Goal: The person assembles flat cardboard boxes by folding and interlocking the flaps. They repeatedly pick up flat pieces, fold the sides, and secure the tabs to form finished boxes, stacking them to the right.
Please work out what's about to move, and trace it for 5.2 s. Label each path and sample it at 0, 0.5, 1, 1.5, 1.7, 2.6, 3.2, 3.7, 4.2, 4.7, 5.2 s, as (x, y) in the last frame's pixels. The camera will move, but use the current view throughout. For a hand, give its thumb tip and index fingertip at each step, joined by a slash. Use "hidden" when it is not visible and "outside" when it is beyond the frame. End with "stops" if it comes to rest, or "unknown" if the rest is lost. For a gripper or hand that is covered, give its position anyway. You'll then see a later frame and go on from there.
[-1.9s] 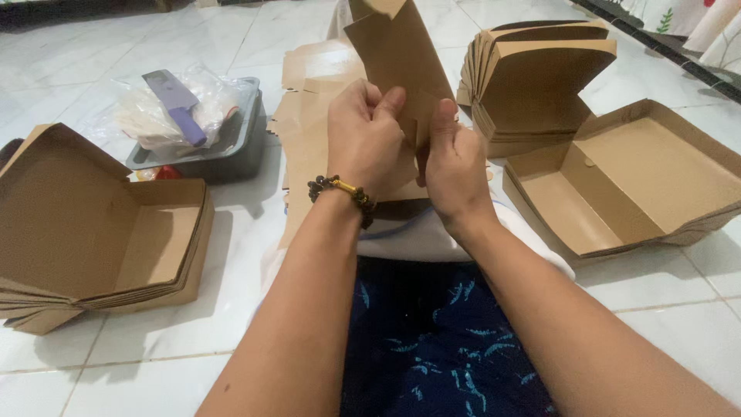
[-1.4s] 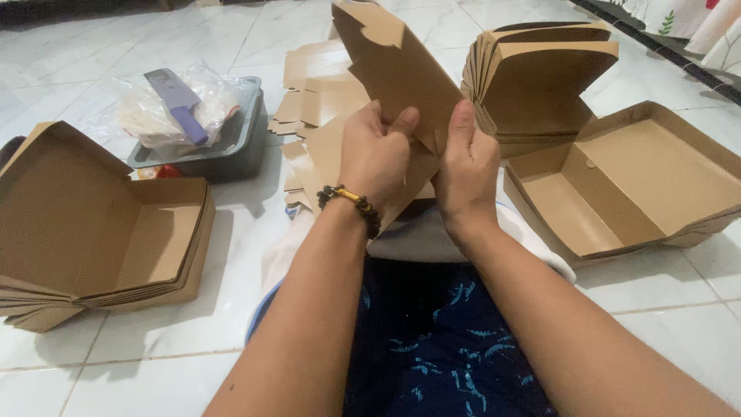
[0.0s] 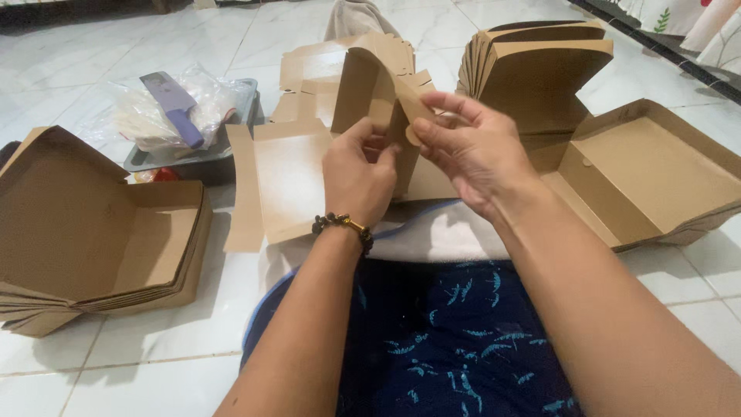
brown cardboard clamshell box: (336, 151) (343, 148) (346, 147) (339, 143) (340, 140) (334, 146) (335, 139) (342, 146) (362, 137) (370, 125) (356, 114)
left hand: (395, 144)/(393, 136) (399, 129)/(393, 125) (401, 134)/(394, 130) (391, 133)/(383, 140) (392, 133)/(384, 138) (396, 135)/(390, 134) (384, 115)/(380, 113) (398, 134)/(394, 134) (266, 196)/(289, 172) (330, 174)/(327, 173) (376, 181)/(363, 179)
right hand: (421, 120)/(424, 101) (406, 123)/(425, 97) (416, 118)/(438, 96) (426, 107)/(436, 70) (421, 119)/(415, 86) (409, 110)/(404, 110) (414, 107)/(409, 85) (418, 119)/(410, 106) (417, 141)/(417, 121) (384, 168)/(383, 171) (401, 178)/(397, 176)

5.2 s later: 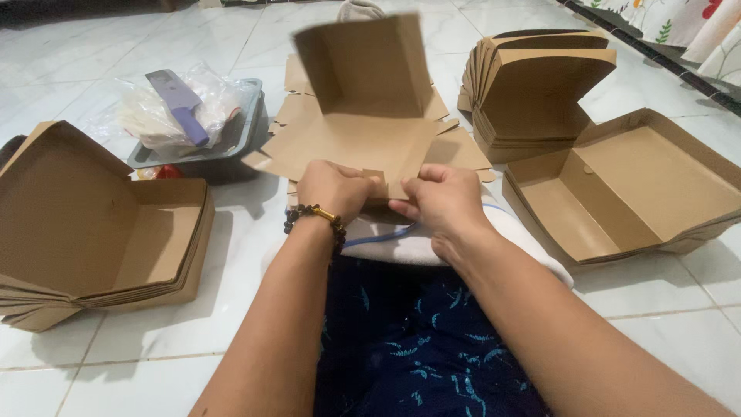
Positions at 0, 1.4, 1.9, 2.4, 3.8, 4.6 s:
brown cardboard clamshell box: (359, 116) (337, 99) (356, 103) (350, 116) (323, 138) (344, 140)
left hand: (377, 182)/(364, 180) (389, 168)/(385, 172) (401, 191)/(398, 179) (413, 185)/(406, 184) (401, 170)/(399, 168) (302, 212)/(302, 200)
right hand: (402, 180)/(398, 178) (402, 173)/(405, 170) (409, 192)/(416, 191) (426, 179)/(425, 178) (423, 170)/(429, 143) (424, 170)/(420, 154)

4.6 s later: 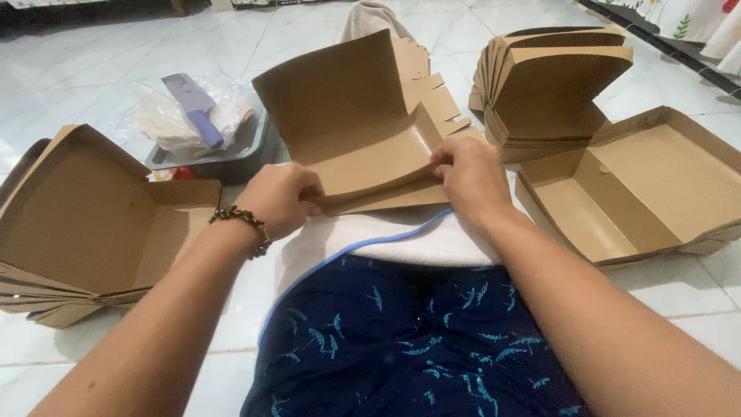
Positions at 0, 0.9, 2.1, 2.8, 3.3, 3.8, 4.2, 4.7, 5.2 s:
brown cardboard clamshell box: (359, 139) (360, 103) (327, 106) (339, 120) (341, 125) (348, 116) (353, 123) (352, 105) (418, 94)
left hand: (317, 211)/(317, 199) (430, 110)/(421, 102) (429, 91)/(426, 88) (409, 100)/(407, 98) (407, 87)/(409, 91) (421, 79)/(424, 85) (423, 79)/(425, 89) (438, 74)/(438, 91) (418, 138)/(402, 141)
right hand: (438, 169)/(434, 153) (437, 135)/(429, 143) (444, 94)/(446, 84) (436, 89)/(436, 90) (438, 91)/(434, 82) (429, 92)/(425, 84) (428, 106)/(419, 102) (410, 149)/(408, 130) (456, 121)/(522, 47)

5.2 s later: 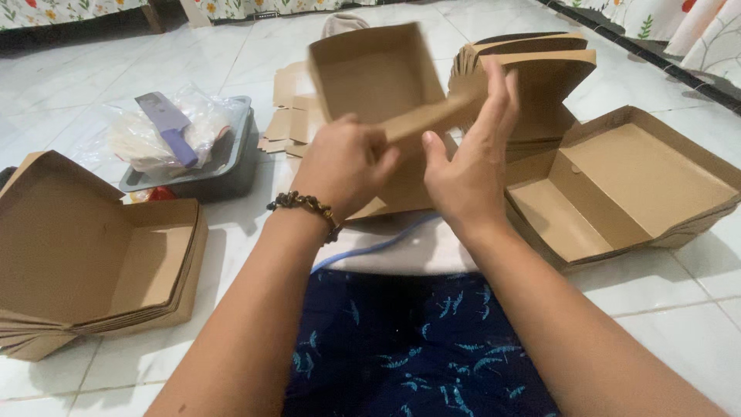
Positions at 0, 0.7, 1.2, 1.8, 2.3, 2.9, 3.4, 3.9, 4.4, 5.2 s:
brown cardboard clamshell box: (388, 110) (395, 143) (376, 151) (337, 138) (329, 141) (336, 153) (332, 145) (331, 163) (326, 172) (337, 202)
left hand: (391, 153)/(376, 156) (360, 206)/(354, 209) (357, 174)/(327, 167) (317, 155)/(326, 155) (298, 176)/(315, 176) (216, 139)/(294, 133) (198, 156)/(280, 132) (284, 180)/(308, 174) (281, 188)/(299, 171) (268, 226)/(275, 207)
right hand: (427, 135)/(484, 61) (411, 162)/(410, 168) (444, 186)/(434, 152) (416, 165)/(414, 137) (427, 92)/(454, 65) (467, 92)/(438, 115) (477, 113)/(437, 131) (382, 190)/(390, 148) (349, 150)/(334, 183) (338, 205)/(352, 218)

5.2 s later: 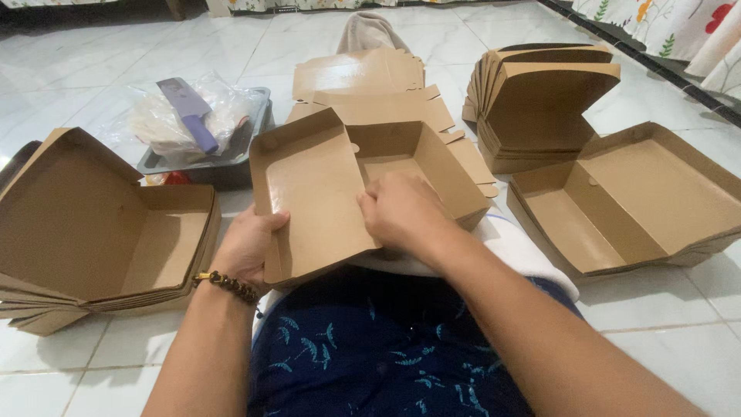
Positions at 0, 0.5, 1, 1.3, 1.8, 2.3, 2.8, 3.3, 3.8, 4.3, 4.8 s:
brown cardboard clamshell box: (359, 191) (374, 183) (368, 178) (385, 134) (450, 130) (668, 115) (624, 196) (636, 191) (626, 200) stops
brown die-cut cardboard box blank: hidden hidden hidden (379, 175) (379, 175) (379, 175) (379, 175) (379, 175) (387, 171) (376, 175) (406, 113)
left hand: (284, 212)/(292, 194) (312, 198)/(321, 184) (274, 176)/(284, 162) (213, 162)/(293, 150) (386, 147)/(387, 121) (470, 174)/(510, 178) (502, 172)/(537, 198) (547, 168)/(542, 162) (430, 222)/(414, 189) (424, 200)/(409, 196) (422, 133)/(411, 138)
right hand: (357, 195)/(369, 209) (387, 146)/(402, 182) (460, 161)/(463, 136) (461, 156)/(457, 140) (507, 174)/(514, 137) (578, 194)/(573, 179) (558, 259)/(564, 270) (530, 189)/(525, 194) (466, 170)/(485, 157) (442, 174)/(451, 171) (428, 175)/(427, 169)

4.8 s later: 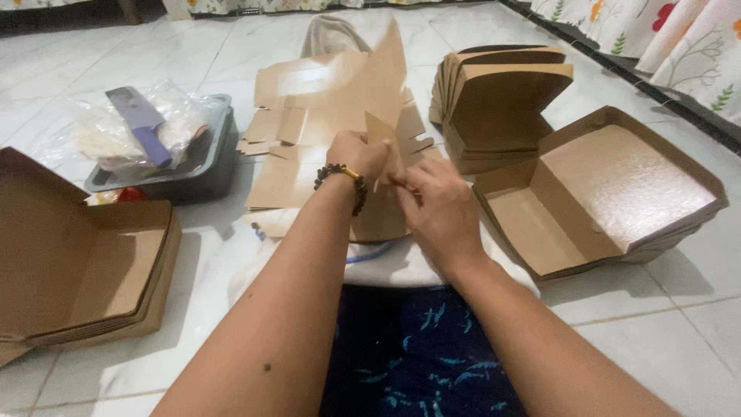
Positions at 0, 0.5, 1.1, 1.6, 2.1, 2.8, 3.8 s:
brown die-cut cardboard box blank: (370, 122) (352, 116) (351, 105) (289, 113) (278, 123) (312, 125) (301, 120)
left hand: (390, 140)/(380, 144) (351, 134)/(356, 140) (347, 151)/(358, 145) (351, 145)/(339, 153) (341, 147)/(337, 130) (348, 167)/(339, 160) (368, 147)/(359, 158)
right hand: (396, 183)/(395, 177) (382, 179)/(380, 169) (374, 159)/(375, 174) (372, 132)/(379, 140) (354, 152)/(375, 142) (364, 171)/(374, 173) (419, 146)/(388, 184)

